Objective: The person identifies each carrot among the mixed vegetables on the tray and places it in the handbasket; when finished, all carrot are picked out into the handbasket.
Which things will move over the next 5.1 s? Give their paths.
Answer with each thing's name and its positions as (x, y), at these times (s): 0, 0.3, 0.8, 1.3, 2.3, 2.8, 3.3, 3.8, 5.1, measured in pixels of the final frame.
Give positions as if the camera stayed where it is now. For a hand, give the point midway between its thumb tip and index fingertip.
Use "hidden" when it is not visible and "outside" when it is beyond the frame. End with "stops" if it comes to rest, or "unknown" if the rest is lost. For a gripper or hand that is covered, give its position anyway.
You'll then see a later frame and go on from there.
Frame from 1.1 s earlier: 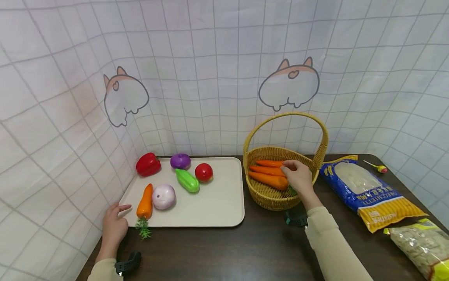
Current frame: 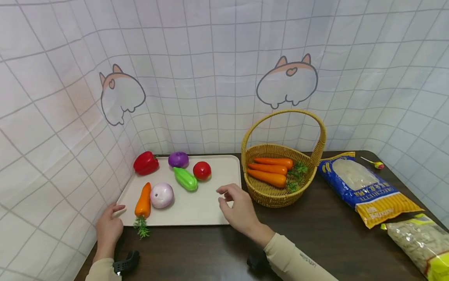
right hand: (218, 193) (198, 205) (174, 212) (156, 216) (143, 209) (141, 209) (147, 210) stops

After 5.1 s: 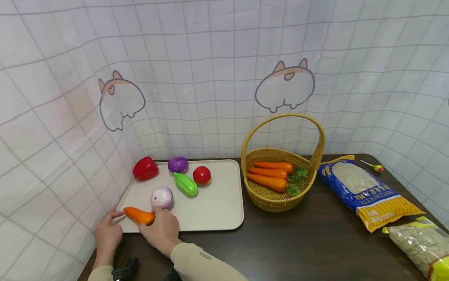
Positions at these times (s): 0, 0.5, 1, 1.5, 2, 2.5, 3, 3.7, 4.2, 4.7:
orange carrot with green leaves: (140, 216) (145, 214) (152, 211) (183, 204) (208, 199) (234, 197) (260, 179) (273, 178) (269, 181) (268, 182)
right hand: (149, 216) (155, 213) (167, 211) (197, 202) (223, 197) (246, 192) (272, 177) (285, 176) (278, 177) (276, 178)

